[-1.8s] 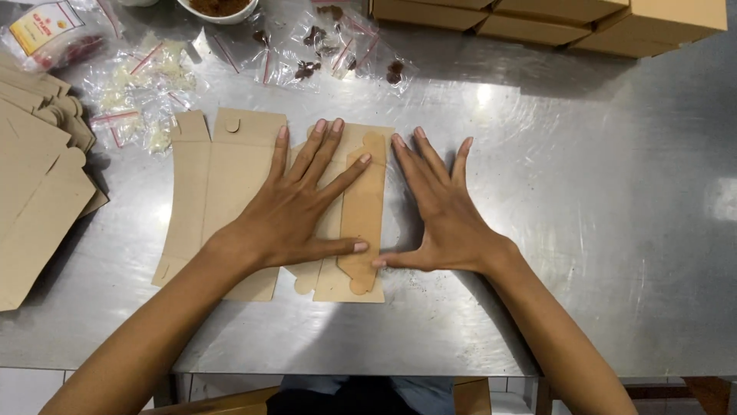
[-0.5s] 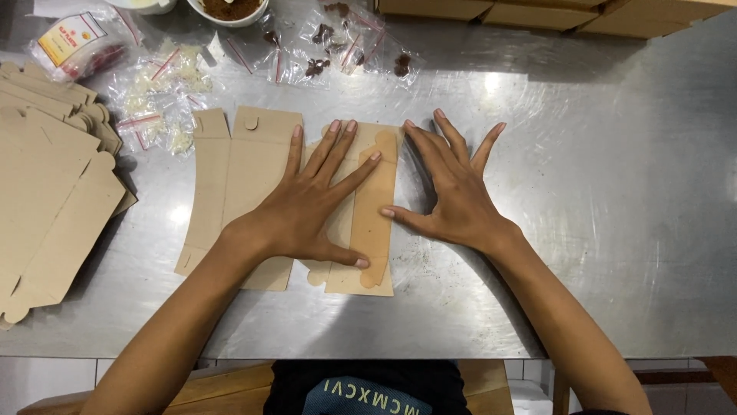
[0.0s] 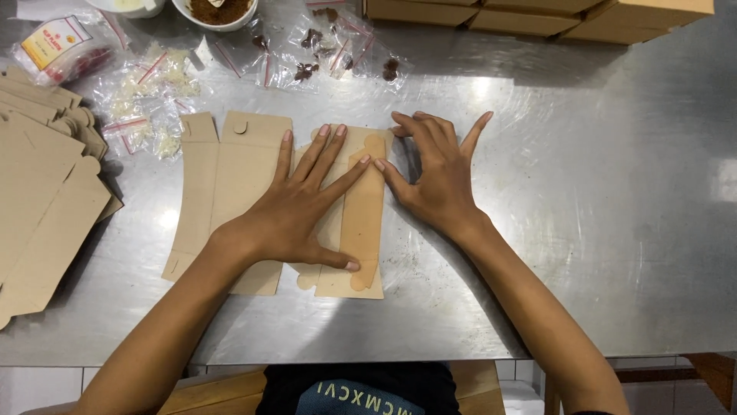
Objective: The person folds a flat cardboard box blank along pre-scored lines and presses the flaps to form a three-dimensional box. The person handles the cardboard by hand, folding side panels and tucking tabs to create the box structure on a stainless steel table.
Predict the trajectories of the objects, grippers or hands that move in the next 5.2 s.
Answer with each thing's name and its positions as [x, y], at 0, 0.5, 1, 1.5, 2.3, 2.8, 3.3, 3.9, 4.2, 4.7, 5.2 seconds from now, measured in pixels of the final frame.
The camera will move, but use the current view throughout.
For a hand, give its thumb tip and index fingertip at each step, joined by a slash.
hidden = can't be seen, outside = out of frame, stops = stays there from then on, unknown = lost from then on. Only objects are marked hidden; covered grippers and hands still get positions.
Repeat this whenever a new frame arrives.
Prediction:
right hand: [377, 160]/[393, 116] [373, 210]/[394, 131] [368, 261]/[389, 137] [366, 261]/[387, 138] [361, 212]/[391, 126] [365, 175]/[381, 108] [365, 179]/[389, 107] [364, 214]/[390, 120] [363, 247]/[379, 141] [365, 265]/[379, 143] [378, 159]/[383, 117]

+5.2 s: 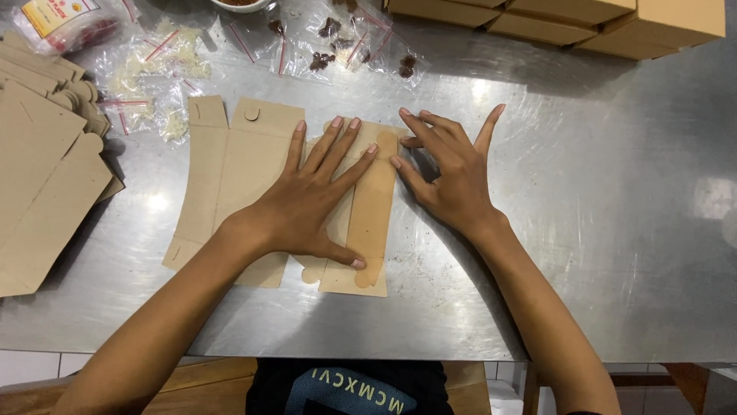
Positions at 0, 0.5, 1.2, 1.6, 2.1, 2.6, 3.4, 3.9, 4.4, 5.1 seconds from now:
left hand: [364, 272]/[378, 146] [364, 272]/[378, 146] [364, 271]/[378, 147] [363, 271]/[379, 146] [364, 271]/[380, 146] [363, 270]/[380, 146] [363, 270]/[379, 146] [363, 271]/[377, 146] [363, 270]/[378, 146] [342, 267]/[369, 137]
right hand: [392, 156]/[402, 114] [386, 185]/[404, 120] [381, 240]/[395, 139] [378, 260]/[394, 144] [372, 254]/[394, 139] [383, 195]/[402, 126] [388, 176]/[404, 124] [382, 210]/[406, 129] [377, 249]/[404, 139] [375, 267]/[396, 152]

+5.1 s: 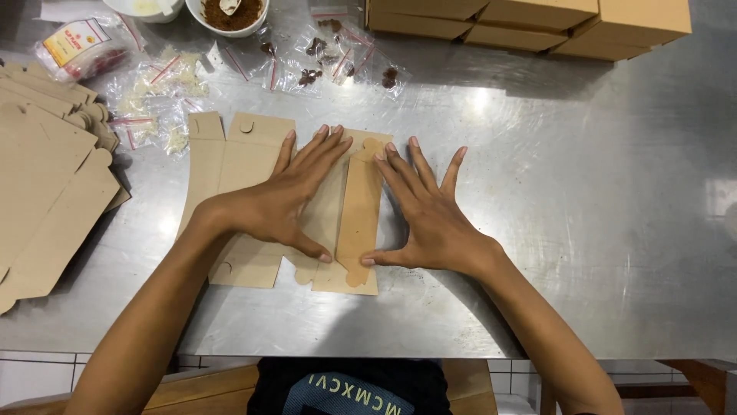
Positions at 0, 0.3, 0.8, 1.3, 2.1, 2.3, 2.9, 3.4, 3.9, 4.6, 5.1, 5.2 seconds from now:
flat brown cardboard box blank: [281, 203] [283, 208] [301, 208] [300, 207] [296, 203] stops
left hand: [332, 265]/[352, 141] [349, 255]/[351, 138] [386, 272]/[381, 161] [386, 272]/[389, 163] [388, 268]/[397, 194] stops
right hand: [363, 265]/[378, 155] [374, 230]/[391, 145] [416, 169]/[412, 148] [414, 177]/[401, 172] [417, 173]/[432, 96] [416, 173]/[437, 70] [387, 174]/[423, 69] [401, 174]/[424, 75] [411, 172]/[435, 70] [386, 171]/[415, 75] [407, 173]/[438, 61] [410, 171]/[442, 63]

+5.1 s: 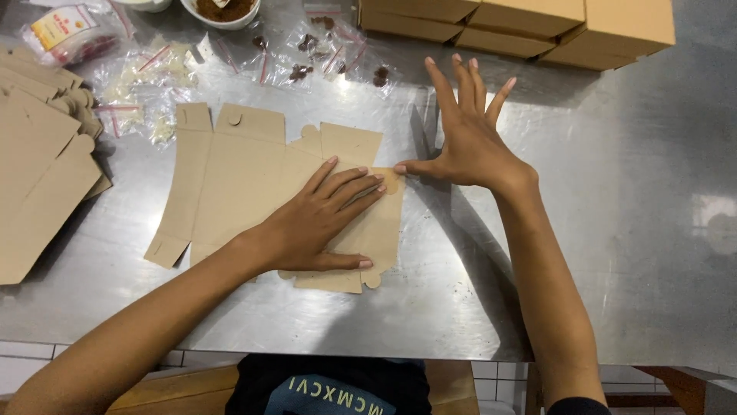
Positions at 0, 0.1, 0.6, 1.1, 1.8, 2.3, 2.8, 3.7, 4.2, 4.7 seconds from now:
left hand: [371, 267]/[383, 189] [370, 266]/[384, 189] [372, 266]/[385, 188] [372, 274]/[387, 197] [377, 297]/[392, 201] [386, 258]/[389, 188] [379, 243]/[385, 191] [381, 241]/[372, 157] stops
right hand: [394, 172]/[427, 61] [398, 170]/[432, 64] [389, 172]/[429, 72] [370, 170]/[417, 77] [419, 184]/[450, 98] [402, 277]/[417, 157] [382, 265]/[405, 154] [353, 254]/[388, 154] [385, 266]/[406, 153] [375, 265]/[403, 150]

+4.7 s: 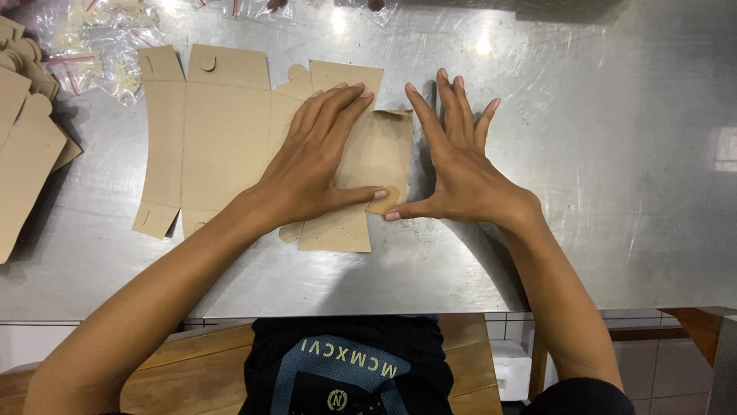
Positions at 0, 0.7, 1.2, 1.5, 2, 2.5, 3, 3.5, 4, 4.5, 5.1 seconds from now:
flat brown cardboard box blank: [274, 149] [275, 149] [275, 148] [275, 149] [274, 148] [274, 149] [275, 149] [275, 150] [269, 154] [248, 159] [241, 155]
left hand: [388, 195]/[372, 96] [389, 195]/[372, 97] [388, 195]/[374, 97] [388, 196]/[373, 97] [389, 196]/[372, 97] [389, 194]/[372, 97] [389, 192]/[368, 90] [383, 150]/[387, 97] [366, 105]/[368, 102] [332, 104]/[333, 99] [332, 87]/[328, 78]
right hand: [383, 221]/[409, 87] [372, 219]/[407, 84] [361, 215]/[408, 81] [363, 214]/[406, 83] [393, 225]/[431, 76] [372, 212]/[420, 72] [359, 210]/[401, 84] [408, 218]/[402, 166] [408, 229]/[392, 204] [372, 222]/[365, 217] [335, 235]/[346, 209]

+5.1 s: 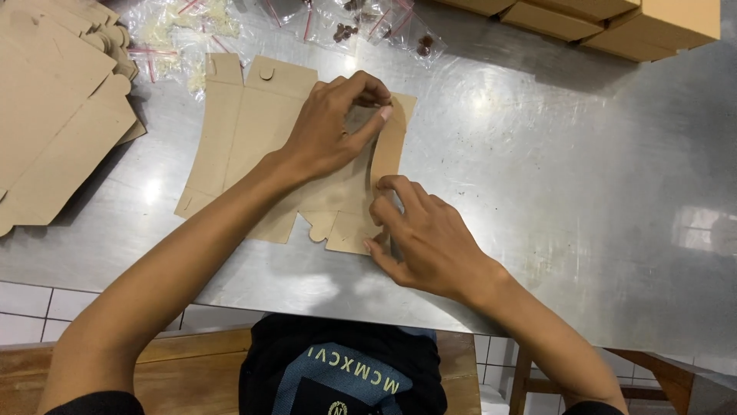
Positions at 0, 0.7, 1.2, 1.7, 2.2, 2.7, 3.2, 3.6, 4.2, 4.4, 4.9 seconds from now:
flat brown cardboard box blank: [299, 157] [298, 154] [298, 154] [301, 155] [306, 158] [326, 157] [332, 150] [335, 151] [326, 142] stops
left hand: [389, 110]/[386, 103] [381, 130]/[388, 115] [386, 129]/[388, 114] [387, 127]/[392, 107] [389, 119]/[396, 95] [395, 270]/[420, 169] [409, 218]/[411, 168] [401, 159]/[402, 167] [401, 169]/[401, 175] [399, 166]/[400, 174] [400, 172]/[398, 178]
right hand: [368, 241]/[384, 217] [369, 259]/[371, 193] [405, 178]/[405, 120] [391, 236]/[383, 201] [405, 226]/[397, 223] [428, 212]/[429, 208] [445, 169]/[446, 172] [457, 169]/[450, 173] [411, 195]/[420, 200] [412, 195]/[420, 200] [425, 194]/[430, 195]

